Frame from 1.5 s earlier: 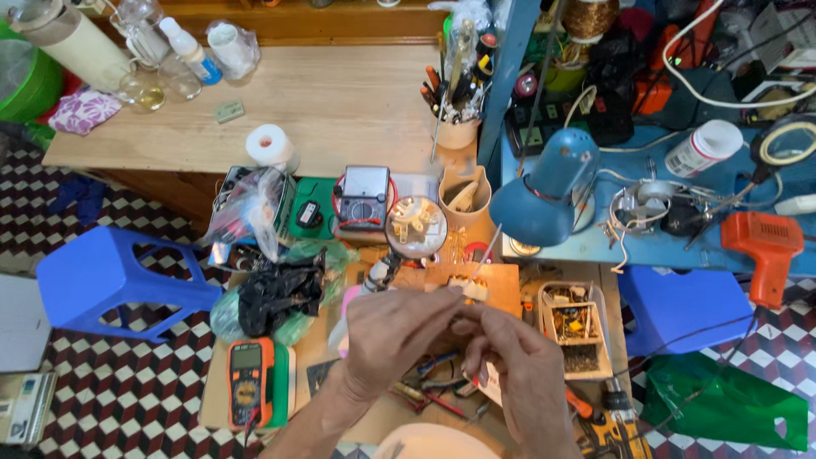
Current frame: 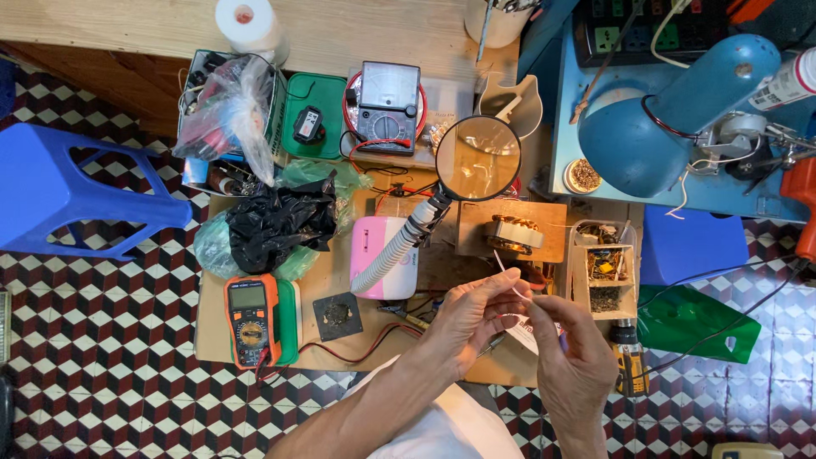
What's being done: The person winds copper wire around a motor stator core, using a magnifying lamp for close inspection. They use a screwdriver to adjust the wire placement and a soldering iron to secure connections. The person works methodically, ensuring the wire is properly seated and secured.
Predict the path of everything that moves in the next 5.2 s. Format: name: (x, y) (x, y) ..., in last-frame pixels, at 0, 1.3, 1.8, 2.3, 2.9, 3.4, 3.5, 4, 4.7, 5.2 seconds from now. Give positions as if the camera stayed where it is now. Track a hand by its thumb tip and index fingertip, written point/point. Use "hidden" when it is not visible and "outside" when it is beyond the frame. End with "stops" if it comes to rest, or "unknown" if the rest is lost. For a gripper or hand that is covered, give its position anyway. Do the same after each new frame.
copper-wound motor stator: (515, 235) (520, 234) (519, 236) (506, 224) (511, 225) (519, 232) (522, 230) (538, 231) (549, 230) (549, 230)
thin white tie strip: (513, 286) (533, 214) (531, 216) (514, 218) (512, 219) (546, 237) (547, 234) (551, 219) (533, 229) (539, 227)
left hand: (509, 272)/(522, 289) (500, 241)/(480, 229) (500, 241)/(481, 232) (513, 242)/(497, 219) (526, 244)/(489, 200) (541, 251)/(491, 202) (541, 251)/(497, 195) (528, 262)/(537, 192) (535, 239)/(534, 225) (533, 238)/(533, 224)
right hand: (533, 315)/(539, 298) (553, 211)/(559, 204) (541, 212)/(545, 203) (519, 226)/(523, 215) (517, 234)/(522, 221) (575, 257)/(567, 254) (585, 263)/(575, 260) (569, 242)/(561, 236) (547, 247)/(530, 238) (551, 242)/(537, 231)

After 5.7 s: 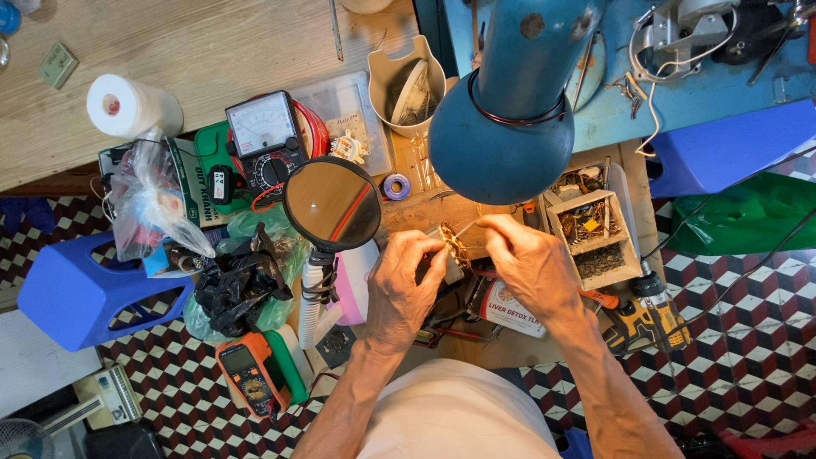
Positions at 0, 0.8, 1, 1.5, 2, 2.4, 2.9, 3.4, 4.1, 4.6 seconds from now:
thin white tie strip: (464, 228) (467, 234) (467, 233) (465, 235) (466, 235) (463, 235) (457, 239) (464, 242) (448, 241) (445, 240)
right hand: (492, 235)/(484, 222) (480, 250)/(475, 254) (481, 246)/(476, 249) (477, 253)/(472, 255) (489, 212)/(481, 217) (507, 241)/(500, 232) (471, 242)/(466, 227) (487, 242)/(486, 248) (469, 243)/(463, 233) (462, 241)/(461, 241)

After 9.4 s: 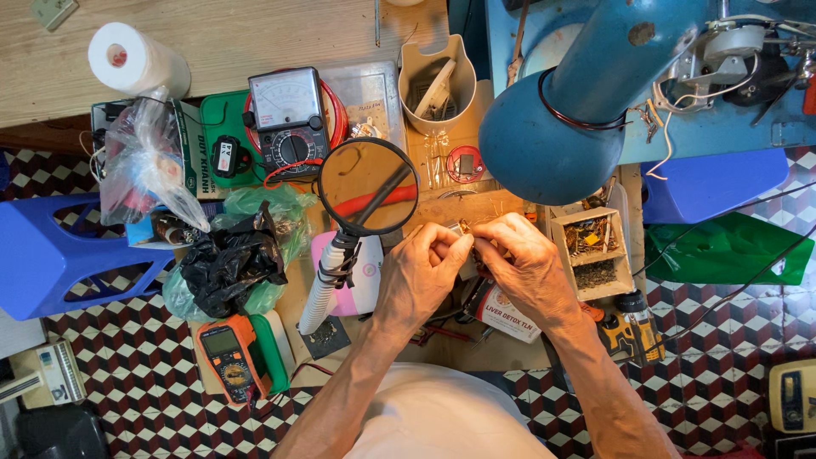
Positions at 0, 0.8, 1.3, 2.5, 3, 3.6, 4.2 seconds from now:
thin white tie strip: (462, 238) (464, 243) (459, 246) (458, 245) (459, 251) stops
left hand: (467, 242)/(451, 247) (457, 247)/(449, 252) (450, 251)/(444, 256) (463, 275)/(439, 227) (472, 278)/(449, 226) (447, 247)/(441, 227) (458, 245)/(449, 236)
right hand: (478, 247)/(475, 233) (476, 246)/(473, 233) (476, 245)/(473, 233) (481, 253)/(487, 228) (478, 255)/(487, 244) (474, 253)/(480, 243) (475, 252)/(479, 244)

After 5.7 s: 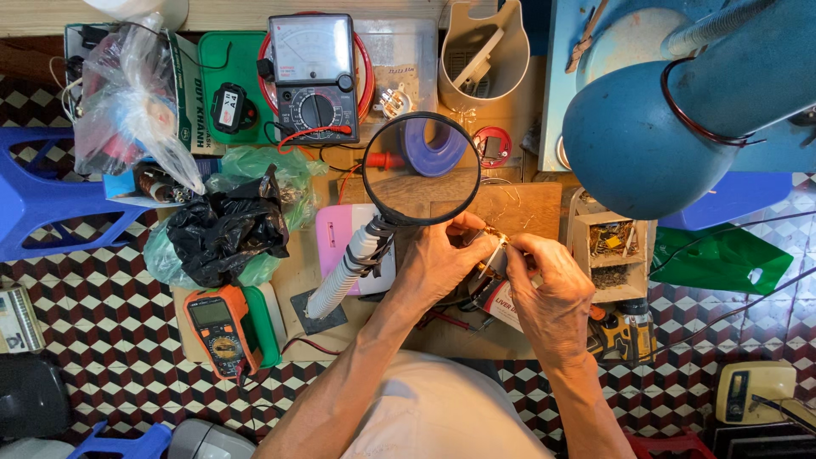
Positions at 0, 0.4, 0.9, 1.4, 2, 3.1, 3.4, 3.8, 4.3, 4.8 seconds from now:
right hand: (509, 251)/(516, 241) (509, 251)/(515, 241) (511, 251)/(515, 241) (510, 253)/(516, 241) (513, 254)/(517, 240) (467, 287)/(499, 251) (488, 272)/(494, 253) (503, 258)/(511, 250) (518, 242)/(523, 241) (520, 237)/(522, 234)

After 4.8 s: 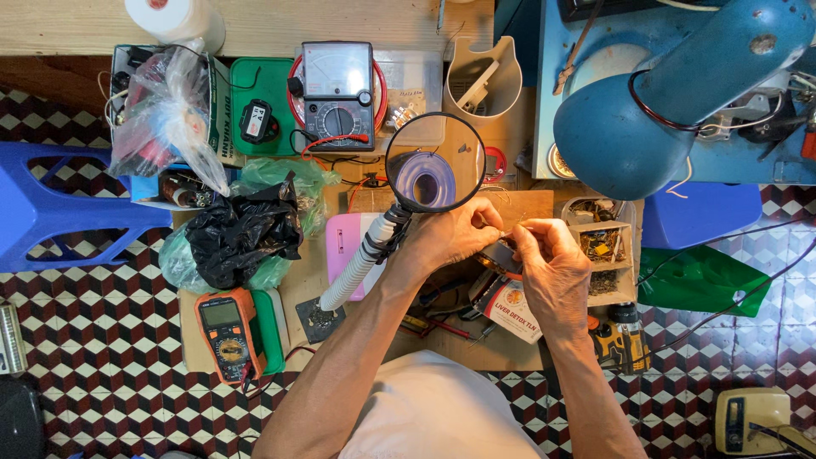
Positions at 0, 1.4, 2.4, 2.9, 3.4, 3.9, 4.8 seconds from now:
left hand: (497, 230)/(493, 223) (500, 238)/(498, 229) (490, 233)/(494, 225) (495, 270)/(490, 226) (495, 271)/(487, 219) (495, 271)/(492, 225) (493, 238)/(497, 226)
right hand: (519, 230)/(520, 228) (520, 226)/(515, 226) (516, 241)/(516, 234) (510, 246)/(514, 234) (509, 243)/(514, 234) (509, 246)/(514, 237) (503, 243)/(510, 234)

